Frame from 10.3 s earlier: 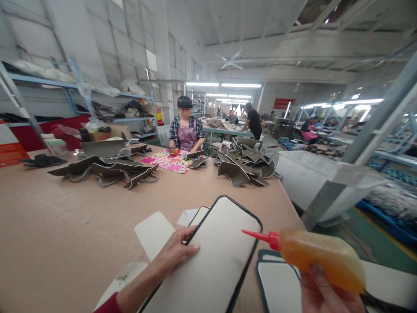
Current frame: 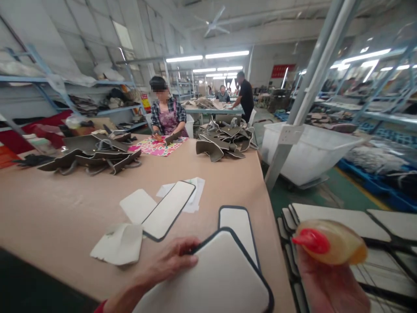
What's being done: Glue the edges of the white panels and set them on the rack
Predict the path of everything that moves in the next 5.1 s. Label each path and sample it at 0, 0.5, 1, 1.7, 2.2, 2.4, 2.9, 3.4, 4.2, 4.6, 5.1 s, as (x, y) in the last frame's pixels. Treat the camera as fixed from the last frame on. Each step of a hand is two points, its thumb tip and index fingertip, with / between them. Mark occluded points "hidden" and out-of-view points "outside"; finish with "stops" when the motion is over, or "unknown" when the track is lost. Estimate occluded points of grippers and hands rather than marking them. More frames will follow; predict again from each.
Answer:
amber glue bottle with red nozzle: (331, 243) (285, 230) (267, 218) (264, 220) (249, 207) (249, 207) (254, 214) (262, 216) (254, 214) (253, 219) (253, 224)
white panel with dark border: (205, 291) (157, 295) (166, 273) (155, 245) (150, 240) (148, 240) (148, 239) (150, 230) (148, 235) (145, 240) (145, 233)
left hand: (198, 257)/(203, 252) (183, 265)/(191, 271) (191, 252)/(194, 262) (183, 242)/(185, 246) (179, 236)/(179, 240) (176, 236)/(180, 238) (177, 227)/(180, 230) (177, 215)/(180, 217) (176, 206)/(174, 209) (176, 205)/(176, 209) (174, 201)/(176, 205)
right hand: (341, 247)/(332, 231) (283, 235)/(290, 219) (265, 223)/(275, 206) (258, 223)/(269, 195) (242, 212)/(254, 182) (242, 212)/(255, 183) (246, 216)/(258, 188) (251, 221)/(270, 193) (249, 223)/(263, 209) (247, 228)/(259, 211) (245, 229)/(257, 216)

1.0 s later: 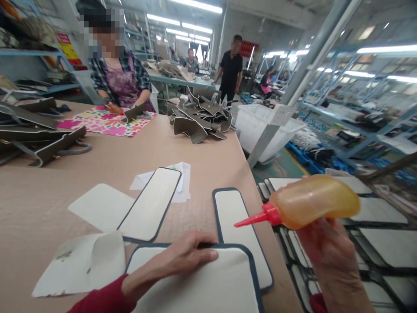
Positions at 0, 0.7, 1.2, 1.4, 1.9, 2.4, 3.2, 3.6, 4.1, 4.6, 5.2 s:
amber glue bottle with red nozzle: (309, 203) (332, 210) (309, 198) (306, 197) (311, 204) (317, 204) (305, 203) (301, 208) (296, 212) (294, 213) (297, 216)
white panel with dark border: (192, 285) (188, 270) (180, 268) (179, 269) (173, 265) (168, 250) (160, 253) (157, 261) (151, 251) (151, 246) (151, 235)
left hand: (217, 252)/(218, 259) (229, 254)/(231, 257) (223, 248)/(226, 254) (224, 251)/(225, 251) (214, 236)/(216, 238) (206, 219)/(206, 220) (193, 205)/(187, 208) (192, 204)/(189, 208) (186, 199)/(186, 203) (185, 196)/(185, 200) (177, 186)/(176, 189)
right hand: (313, 209)/(312, 189) (330, 215)/(329, 182) (312, 206)/(303, 168) (307, 205)/(302, 169) (312, 209)/(303, 173) (314, 213)/(316, 178) (305, 215)/(311, 196) (301, 219)/(302, 198) (293, 219)/(294, 202) (293, 224)/(291, 201) (292, 223)/(297, 206)

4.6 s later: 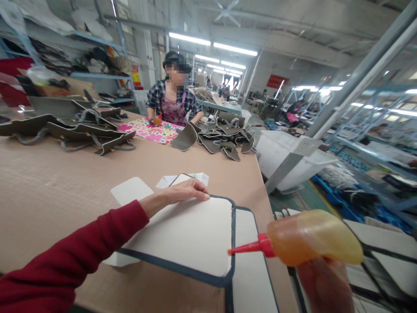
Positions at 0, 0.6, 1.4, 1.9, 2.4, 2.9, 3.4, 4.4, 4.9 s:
amber glue bottle with red nozzle: (309, 238) (312, 241) (319, 216) (306, 205) (298, 205) (299, 211) (302, 219) (302, 233) (301, 238)
white panel with dark border: (177, 233) (178, 225) (198, 221) (200, 221) (198, 222) (195, 224) (194, 229) (198, 224) (200, 219)
left hand: (209, 199)/(208, 203) (204, 190)/(202, 193) (205, 182)/(201, 188) (199, 187)/(193, 194) (199, 185)/(193, 191) (202, 182)/(194, 186) (206, 179)/(200, 182) (205, 172)/(200, 174) (203, 168)/(204, 169)
right hand: (307, 247)/(308, 227) (306, 246)/(313, 233) (314, 221)/(331, 216) (306, 210)/(315, 202) (300, 211)/(305, 202) (298, 218)/(306, 208) (300, 227)/(314, 211) (294, 240)/(301, 229) (291, 245)/(299, 228)

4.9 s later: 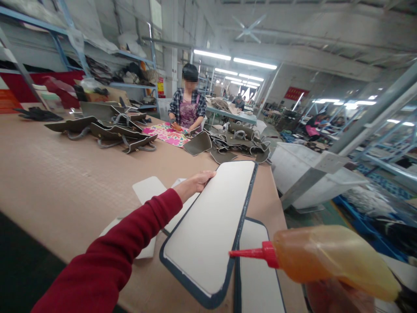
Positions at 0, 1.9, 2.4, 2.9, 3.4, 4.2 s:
amber glue bottle with red nozzle: (328, 258) (349, 241) (409, 221) (377, 222) (367, 225) (354, 228)
white panel with dark border: (214, 224) (212, 207) (206, 228) (190, 247) (188, 249) (184, 245)
left hand: (220, 174)/(221, 175) (206, 165)/(202, 169) (230, 193)/(225, 197) (230, 220)/(222, 223) (229, 225)/(222, 230) (222, 207)/(216, 213)
right hand: (317, 265)/(325, 248) (355, 247)/(352, 229) (400, 225)/(408, 205) (373, 232)/(374, 209) (366, 237)/(364, 193) (349, 234)/(353, 204)

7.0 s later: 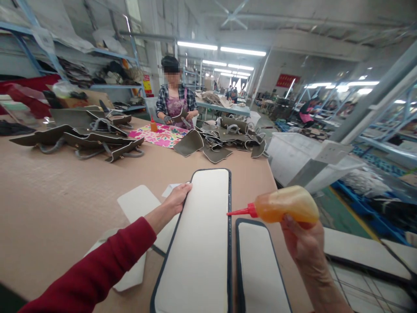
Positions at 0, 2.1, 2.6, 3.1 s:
amber glue bottle with red nozzle: (285, 206) (244, 232) hidden hidden
white panel with dark border: (199, 243) (220, 214) (210, 225) (191, 232)
left hand: (196, 187)/(193, 188) (186, 242)/(188, 240) (223, 211)/(230, 201) (210, 213)/(220, 210)
right hand: (285, 213)/(292, 201) (247, 240)/(245, 236) unknown

